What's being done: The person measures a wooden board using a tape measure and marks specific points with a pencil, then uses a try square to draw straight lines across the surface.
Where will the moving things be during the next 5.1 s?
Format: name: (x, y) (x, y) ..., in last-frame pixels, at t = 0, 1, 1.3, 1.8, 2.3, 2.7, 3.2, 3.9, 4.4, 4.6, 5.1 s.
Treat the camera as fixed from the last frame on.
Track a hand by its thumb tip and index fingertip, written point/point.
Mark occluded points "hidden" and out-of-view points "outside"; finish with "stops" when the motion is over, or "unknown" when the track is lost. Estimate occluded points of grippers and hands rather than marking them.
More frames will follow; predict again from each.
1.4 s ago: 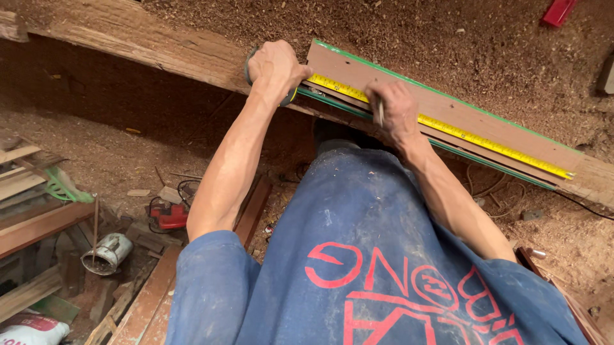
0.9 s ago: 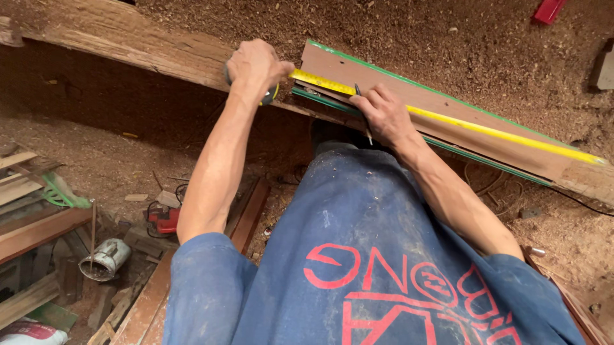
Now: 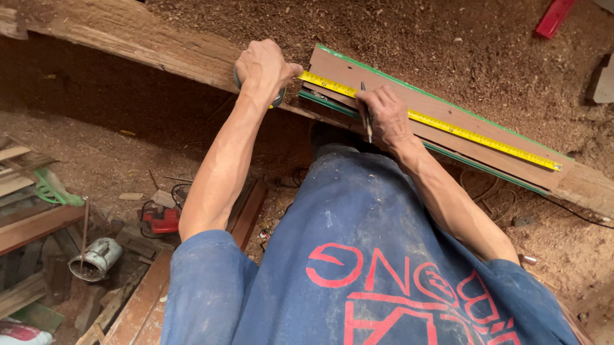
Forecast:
yellow and black tape measure: (260, 84) (274, 114) (321, 146) (541, 60) (599, 34) stops
dark pencil: (366, 112) (378, 68) (459, 102) outside outside outside (608, 144) (517, 174) (531, 173) (536, 170) (529, 169)
wooden board with green edges: (434, 121) (434, 121) (434, 121) (441, 118) (398, 107) (497, 68) (469, 118) (462, 124) (444, 124) (444, 124) (451, 124)
try square with red handle: (558, 13) (558, 13) (558, 13) (558, 13) outside outside outside (539, 136) (563, 133) (568, 132) (564, 126)
left hand: (301, 67)/(273, 67) (306, 95)/(291, 92) (352, 117)/(343, 119) (461, 110)/(401, 103) (462, 110)/(389, 131) outside/(539, 79) (536, 161)/(597, 127) (518, 176)/(564, 149) (501, 178)/(538, 157) (502, 177)/(540, 157) (508, 184)/(556, 154)
right hand: (360, 104)/(358, 96) (360, 61)/(355, 61) (448, 109)/(434, 114) (593, 59)/(613, 66) (576, 17)/(582, 14) outside outside (509, 175)/(504, 170) (523, 171)/(514, 170) (528, 169)/(519, 168) (518, 164)/(511, 171)

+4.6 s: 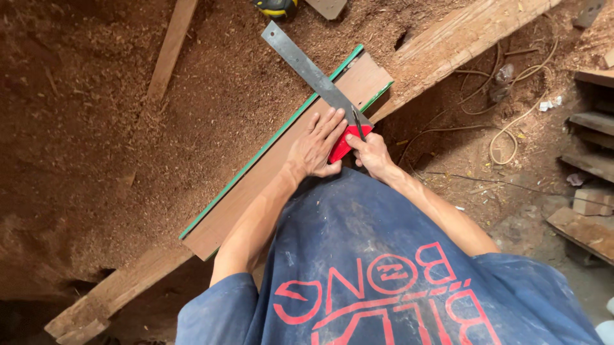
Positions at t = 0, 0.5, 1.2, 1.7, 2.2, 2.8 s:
dark pencil: (359, 125) (360, 124) (392, 195) (439, 165) (427, 117) (421, 117)
try square with red handle: (328, 92) (325, 90) (374, 119) (331, 121) (334, 114) (337, 113)
left hand: (337, 163)/(343, 120) (342, 167)/(340, 115) (353, 168)/(349, 151) (298, 97)/(295, 85) (306, 101)/(307, 87) (307, 98)/(309, 87)
right hand: (348, 135)/(346, 139) (347, 132)/(349, 142) (383, 190)/(378, 172) (428, 152)/(404, 156) (411, 105)/(395, 115) (407, 102)/(394, 113)

